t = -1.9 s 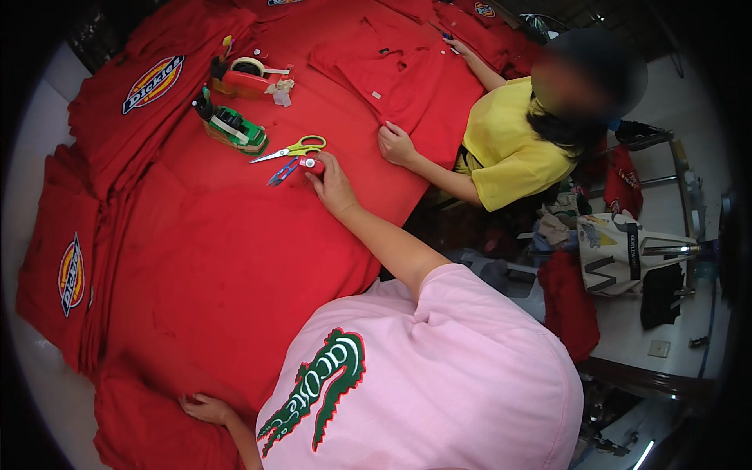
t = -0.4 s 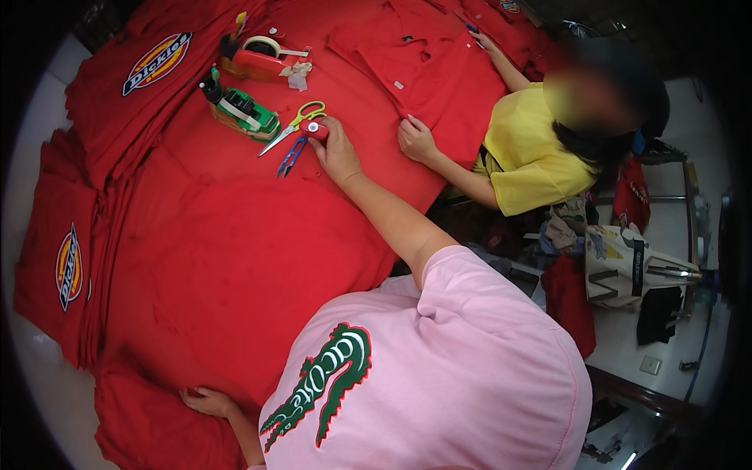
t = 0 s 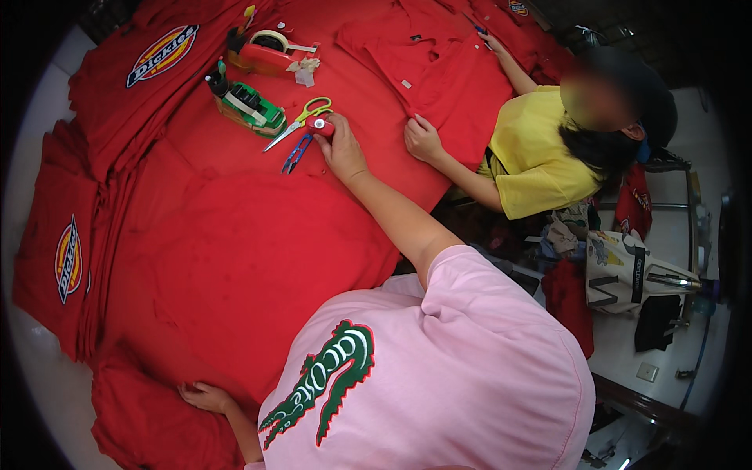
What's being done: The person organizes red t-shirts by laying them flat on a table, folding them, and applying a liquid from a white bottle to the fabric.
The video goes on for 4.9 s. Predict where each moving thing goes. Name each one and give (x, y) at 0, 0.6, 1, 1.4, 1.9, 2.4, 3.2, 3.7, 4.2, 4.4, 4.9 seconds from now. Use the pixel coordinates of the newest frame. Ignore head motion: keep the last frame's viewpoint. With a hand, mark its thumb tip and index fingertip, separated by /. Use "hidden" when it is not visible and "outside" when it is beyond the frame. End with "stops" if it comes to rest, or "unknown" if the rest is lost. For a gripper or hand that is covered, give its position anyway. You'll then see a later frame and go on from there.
small red bottle with white nozzle: (320, 127) (319, 126) (323, 126) (321, 130) (333, 143) (330, 142) (325, 142) (331, 135) stops
right hand: (317, 136)/(330, 118) (316, 137)/(329, 119) (319, 136)/(331, 118) (320, 131)/(333, 113) (332, 139)/(349, 130) (330, 137)/(349, 123) (327, 137)/(343, 123) (326, 144)/(346, 135) stops

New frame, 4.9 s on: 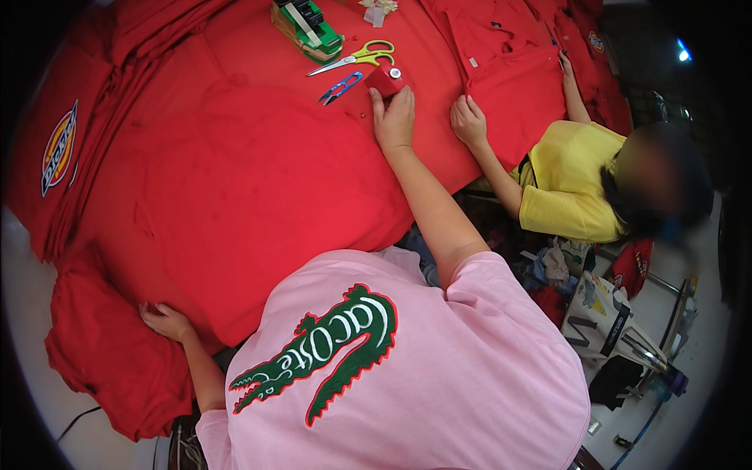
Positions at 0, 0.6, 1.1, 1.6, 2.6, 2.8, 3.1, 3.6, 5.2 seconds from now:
red sleeveless t-shirt: (270, 194) (270, 194) (270, 194) (270, 194) (265, 184) (272, 194) (262, 200) (254, 198) (216, 199)
left hand: (155, 304)/(144, 302) (157, 304)/(146, 302) (157, 300)/(147, 299) (189, 283)/(183, 281) (163, 180)/(150, 186) (162, 193)/(171, 182) (166, 220)/(185, 195) (176, 217)/(184, 204) (197, 232)/(213, 234)
right hand: (371, 91)/(391, 91) (372, 91)/(395, 91) (376, 90)/(393, 84) (392, 126)/(399, 116) (283, 101)/(299, 96) (288, 94)/(297, 91) (267, 132)/(266, 98) (186, 203)/(180, 194) (171, 291)/(192, 286)

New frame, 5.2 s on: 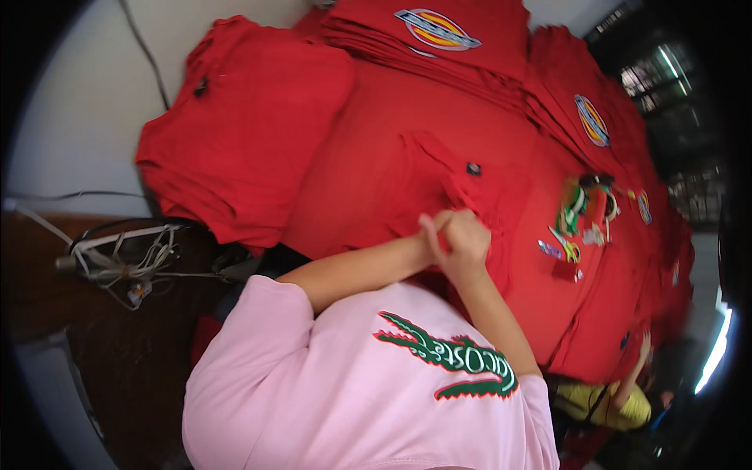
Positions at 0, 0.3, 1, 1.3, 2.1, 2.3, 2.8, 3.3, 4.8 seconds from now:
red sleeveless t-shirt: (452, 206) (458, 215) (474, 237) (468, 242) (455, 226) (458, 236) (453, 232) (472, 239) (454, 240)
left hand: (471, 212)/(475, 226) (474, 219)/(482, 227) (485, 200)/(493, 186) (493, 203)/(499, 188) (473, 185)/(466, 204) (475, 192)/(476, 208) (469, 195)/(473, 209) (481, 178)/(498, 197) (469, 204)/(470, 213)
right hand: (442, 206)/(465, 228) (435, 219)/(459, 239) (557, 205)/(545, 211) (520, 197)/(510, 205) (447, 210)/(463, 225) (476, 188)/(486, 205) (468, 198)/(480, 215) (546, 210)/(540, 232) (475, 209)/(479, 227)

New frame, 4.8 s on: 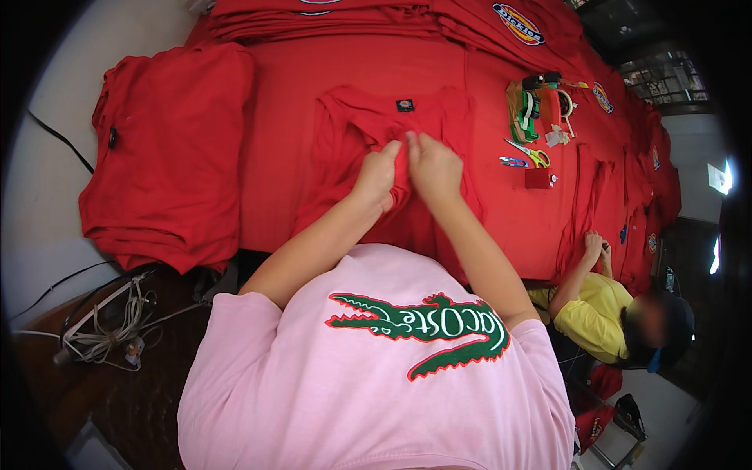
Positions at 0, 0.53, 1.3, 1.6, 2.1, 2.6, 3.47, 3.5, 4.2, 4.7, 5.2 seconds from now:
red sleeveless t-shirt: (399, 182) (392, 169) (393, 174) (393, 174) (397, 177) (393, 178) (369, 180) (368, 180) (377, 180) (390, 166) (392, 160)
left hand: (399, 142)/(405, 150) (395, 141)/(402, 156) (401, 153)/(403, 167) (399, 151)/(405, 158) (337, 93)/(374, 103) (323, 91)/(362, 95) (353, 89)/(359, 105) (351, 87)/(359, 104) (353, 93)/(373, 108) (378, 156)/(390, 165) (386, 148)/(396, 151)
right hand: (404, 145)/(417, 162) (381, 168)/(398, 180) (391, 169)/(407, 182) (391, 167)/(406, 178) (470, 139)/(451, 141) (481, 145)/(464, 141) (430, 114)/(413, 125) (430, 113)/(413, 124) (437, 116)/(431, 128) (358, 167)/(372, 176) (376, 165)/(384, 171)

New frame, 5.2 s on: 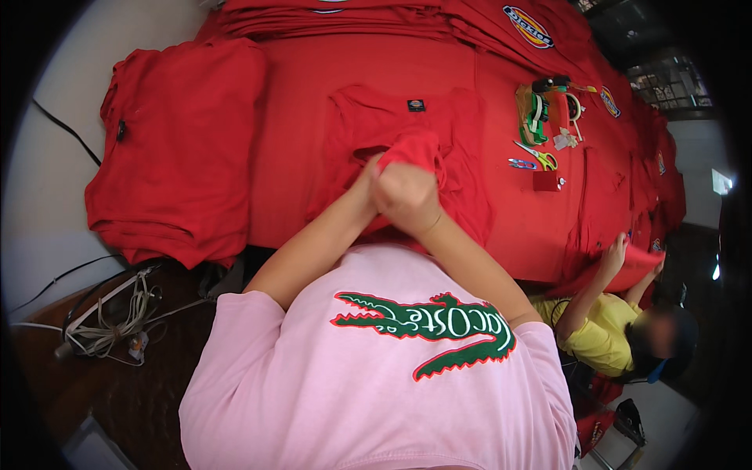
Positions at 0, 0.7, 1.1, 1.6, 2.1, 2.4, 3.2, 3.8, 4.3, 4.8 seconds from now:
red sleeveless t-shirt: (405, 159) (396, 174) (390, 173) (398, 187) (398, 167) (390, 179) (391, 169) (397, 157) (397, 149) (406, 161)
left hand: (399, 146)/(409, 150) (353, 94)/(377, 90) (367, 100)/(383, 85) (397, 122)/(404, 136) (389, 136)/(404, 143) (309, 94)/(329, 103) (311, 98)/(333, 106) (314, 77)/(333, 84) (328, 100)/(339, 113) (368, 119)/(366, 126)
right hand: (389, 163)/(398, 169) (467, 112)/(454, 126) (432, 121)/(421, 123) (386, 132)/(406, 139) (370, 159)/(389, 164) (474, 119)/(470, 131) (505, 136)/(508, 134) (492, 117)/(496, 115) (479, 128)/(483, 127) (494, 158)/(509, 161)

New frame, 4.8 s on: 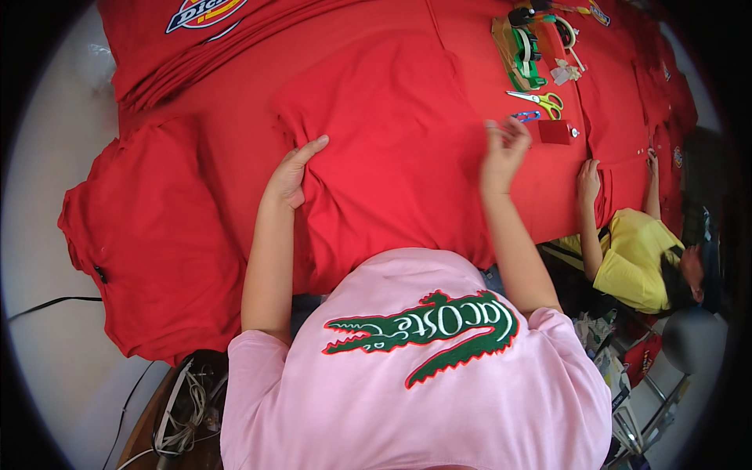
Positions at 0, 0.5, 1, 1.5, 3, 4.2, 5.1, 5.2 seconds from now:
small red bottle with white nozzle: (556, 132) (556, 132) (552, 129) (475, 100) (397, 119) (524, 129) (501, 119) (483, 125)
red sleeveless t-shirt: (388, 164) (393, 170) (391, 158) (378, 156) (360, 165) (390, 160) (395, 168) (396, 169)
left hand: (326, 138)/(330, 137) (301, 132)/(320, 130) (286, 115)/(301, 109) (272, 120)/(288, 110) (271, 141)/(286, 136) (295, 137)/(314, 132) (352, 141)/(351, 140) (354, 137)/(356, 131)
right hand: (490, 124)/(509, 122) (538, 140)/(559, 150) (546, 130)/(550, 131) (464, 110)/(471, 93) (419, 124)/(396, 108) (512, 125)/(528, 122) (497, 125)/(502, 108) (490, 134)/(482, 115)

